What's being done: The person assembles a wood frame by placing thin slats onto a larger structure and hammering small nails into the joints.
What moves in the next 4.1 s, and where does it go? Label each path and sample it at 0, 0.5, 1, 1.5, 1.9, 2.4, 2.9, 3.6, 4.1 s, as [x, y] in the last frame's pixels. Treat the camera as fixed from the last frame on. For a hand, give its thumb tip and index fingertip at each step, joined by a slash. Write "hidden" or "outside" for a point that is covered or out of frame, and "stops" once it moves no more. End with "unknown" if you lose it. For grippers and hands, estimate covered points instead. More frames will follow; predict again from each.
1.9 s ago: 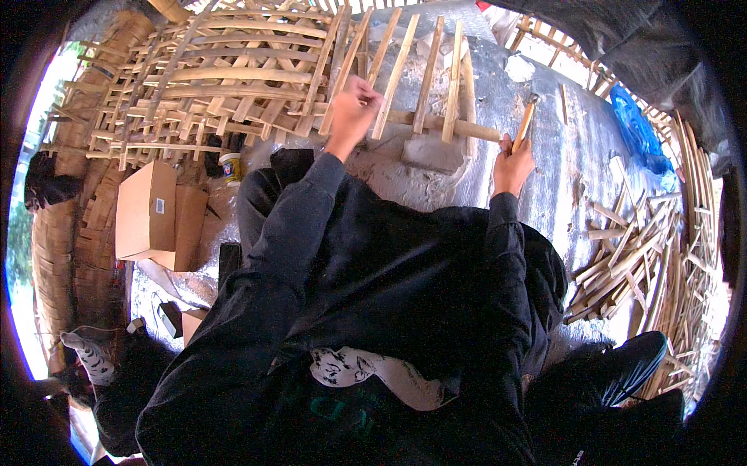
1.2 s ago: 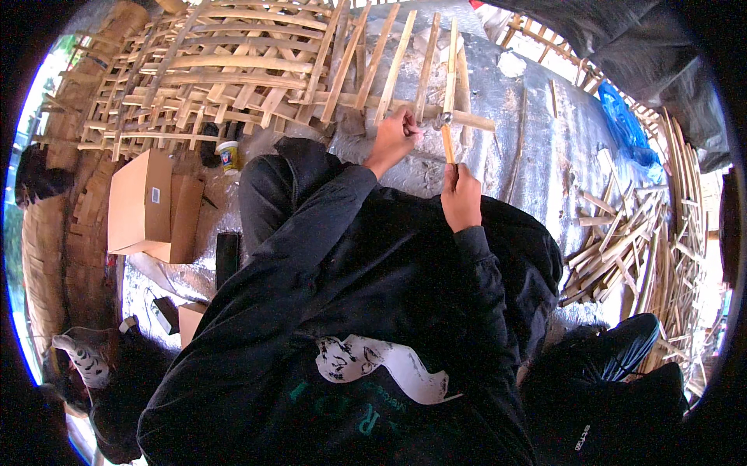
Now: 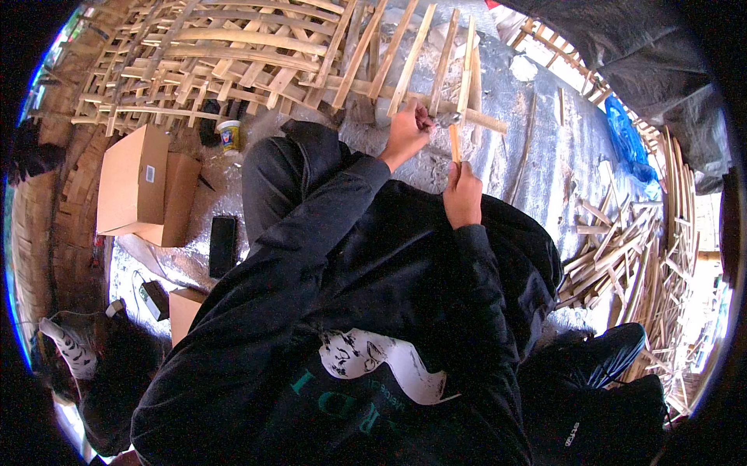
hammer with wooden handle: [454, 147] [457, 147] [453, 150] [452, 150] [455, 150] [451, 150] [469, 148] [519, 161] [512, 156]
left hand: [432, 128]/[424, 118] [433, 127]/[423, 116] [433, 128]/[425, 119] [433, 127]/[422, 120] [434, 126]/[425, 123] [432, 124]/[426, 123] [433, 131]/[432, 123] [433, 155]/[431, 148] [413, 176]/[435, 170]
right hand: [451, 164]/[455, 172] [454, 164]/[457, 173] [451, 165]/[455, 174] [450, 167]/[455, 175] [451, 165]/[455, 174] [449, 168]/[454, 175] [462, 165]/[465, 178] [509, 164]/[501, 177] [504, 159]/[497, 172]

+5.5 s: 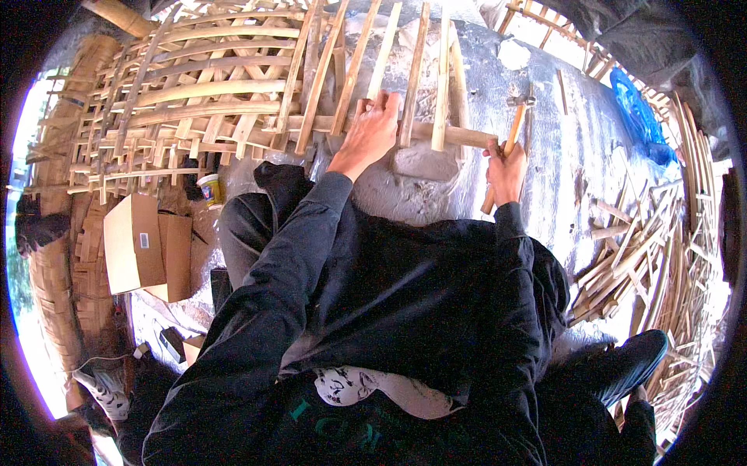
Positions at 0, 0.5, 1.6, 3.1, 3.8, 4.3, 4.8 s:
hammer with wooden handle: [512, 135] [512, 141] [503, 144] [504, 160] [488, 165] [472, 167] [475, 162]
small nail: hidden hidden hidden [423, 124] [439, 134] stops
left hand: [390, 116]/[394, 105] [396, 117]/[402, 102] [436, 94]/[436, 67] [426, 126]/[422, 113] [442, 139]/[438, 123] stops
right hand: [491, 139]/[498, 150] [489, 146]/[495, 157] [484, 154]/[492, 161] [489, 166]/[491, 186] [476, 177]/[480, 197] [465, 183]/[471, 200] [465, 182]/[472, 197]

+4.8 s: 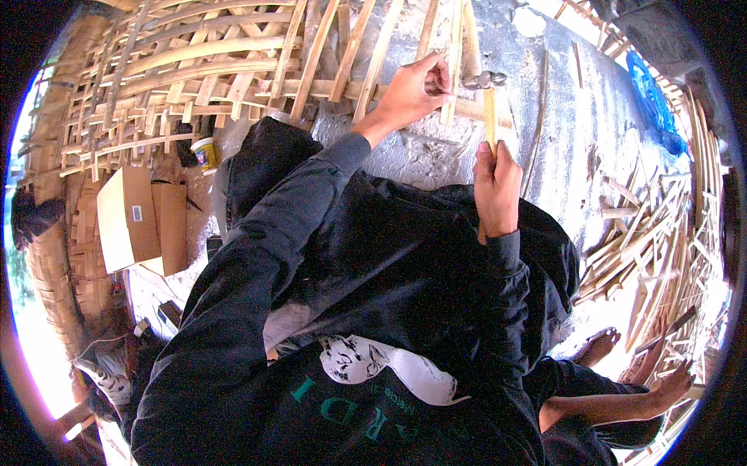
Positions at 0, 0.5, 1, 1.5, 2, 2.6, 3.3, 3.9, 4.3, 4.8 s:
hammer with wooden handle: [490, 126] [486, 129] [486, 126] [484, 130] [477, 128] [475, 130] [487, 129] [484, 123] [475, 128] [485, 128]
left hand: [453, 99]/[447, 83] [451, 99]/[444, 84] [451, 96]/[447, 80] [451, 96]/[452, 89] [448, 96]/[450, 89] [443, 90]/[458, 73] [431, 120]/[456, 76] [438, 119]/[456, 74] stops

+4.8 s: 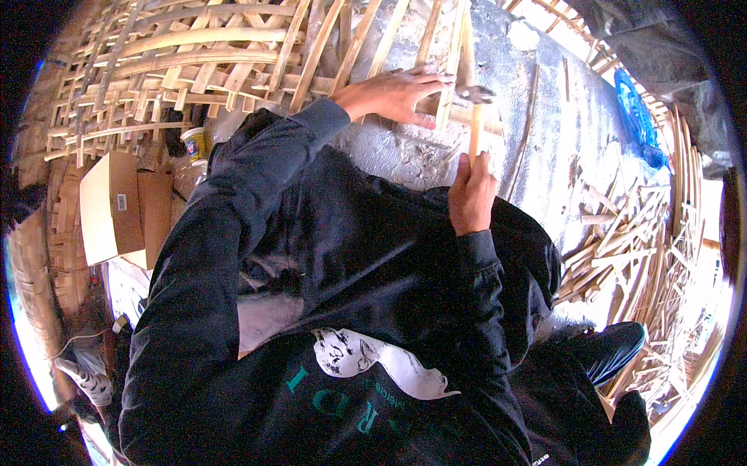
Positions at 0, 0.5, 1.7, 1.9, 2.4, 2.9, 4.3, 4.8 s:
hammer with wooden handle: [476, 135] [480, 138] [468, 131] [466, 133] [467, 135] [478, 142] [464, 137] [491, 137]
left hand: [430, 124]/[448, 84] [429, 127]/[445, 86] [435, 129]/[450, 87] [437, 127]/[453, 86] [438, 133]/[456, 88] [447, 133]/[459, 89] [442, 133]/[459, 89] [448, 115]/[452, 85]

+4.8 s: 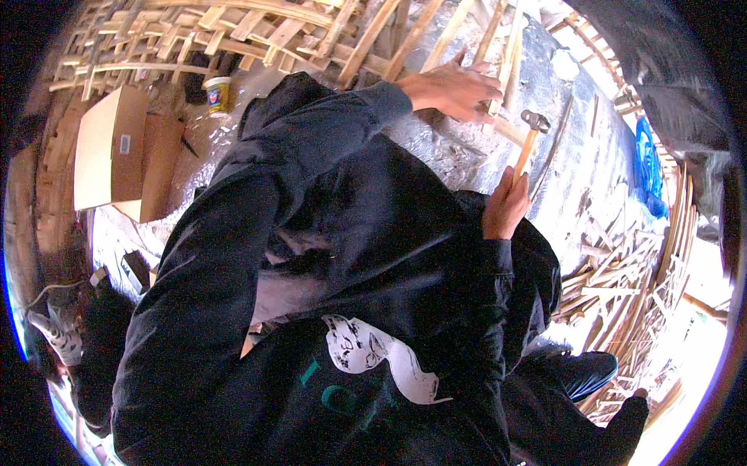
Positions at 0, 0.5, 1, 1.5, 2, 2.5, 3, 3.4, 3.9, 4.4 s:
hammer with wooden handle: [525, 154] [537, 156] [532, 152] [522, 149] [518, 149] [513, 148] [523, 144] [514, 142] [514, 143] [516, 148]
left hand: [487, 122]/[496, 95] [485, 112]/[490, 112] [479, 110]/[481, 99] [481, 104]/[480, 100] [485, 102]/[486, 93] [480, 98]/[491, 90] [484, 104]/[499, 87] stops
right hand: [508, 166]/[509, 180] [521, 164]/[514, 181] [518, 161]/[513, 178] [508, 160]/[506, 175] [504, 160]/[502, 175] [503, 161]/[498, 176] [519, 169]/[523, 169] [515, 168]/[521, 171] [519, 165]/[525, 170] [519, 172]/[525, 176]

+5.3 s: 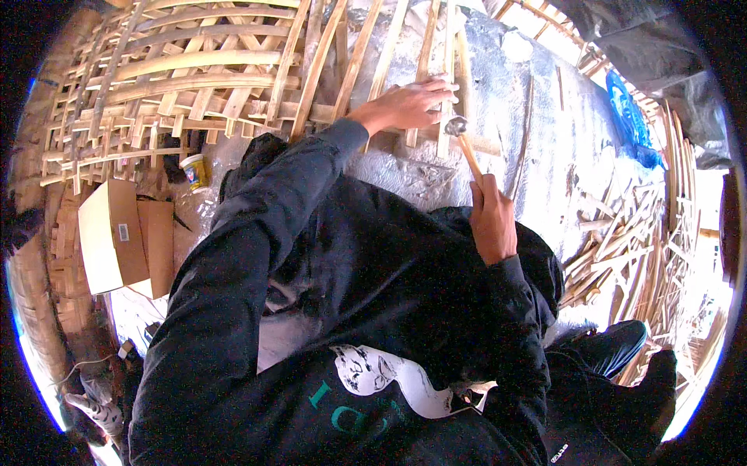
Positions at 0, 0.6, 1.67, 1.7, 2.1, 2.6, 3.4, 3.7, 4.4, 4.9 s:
hammer with wooden handle: [470, 158] [490, 161] [470, 162] [479, 163] [479, 147] [504, 124] [495, 113] [492, 120] [454, 137] [454, 136]
left hand: [441, 116]/[451, 94] [440, 115]/[451, 93] [440, 118]/[452, 100] [440, 116]/[451, 100] [440, 112]/[450, 97] [442, 111]/[451, 100] [436, 109]/[448, 95] [436, 108]/[448, 94] [441, 128]/[425, 119] [435, 133]/[422, 122]
right hand: [474, 187]/[484, 186] [478, 184]/[487, 186] [463, 186]/[470, 188] [467, 184]/[475, 186] [493, 162]/[499, 168] [500, 145]/[506, 153] [496, 136]/[503, 148] [493, 141]/[497, 155] [433, 150]/[448, 160] [431, 149]/[441, 159]

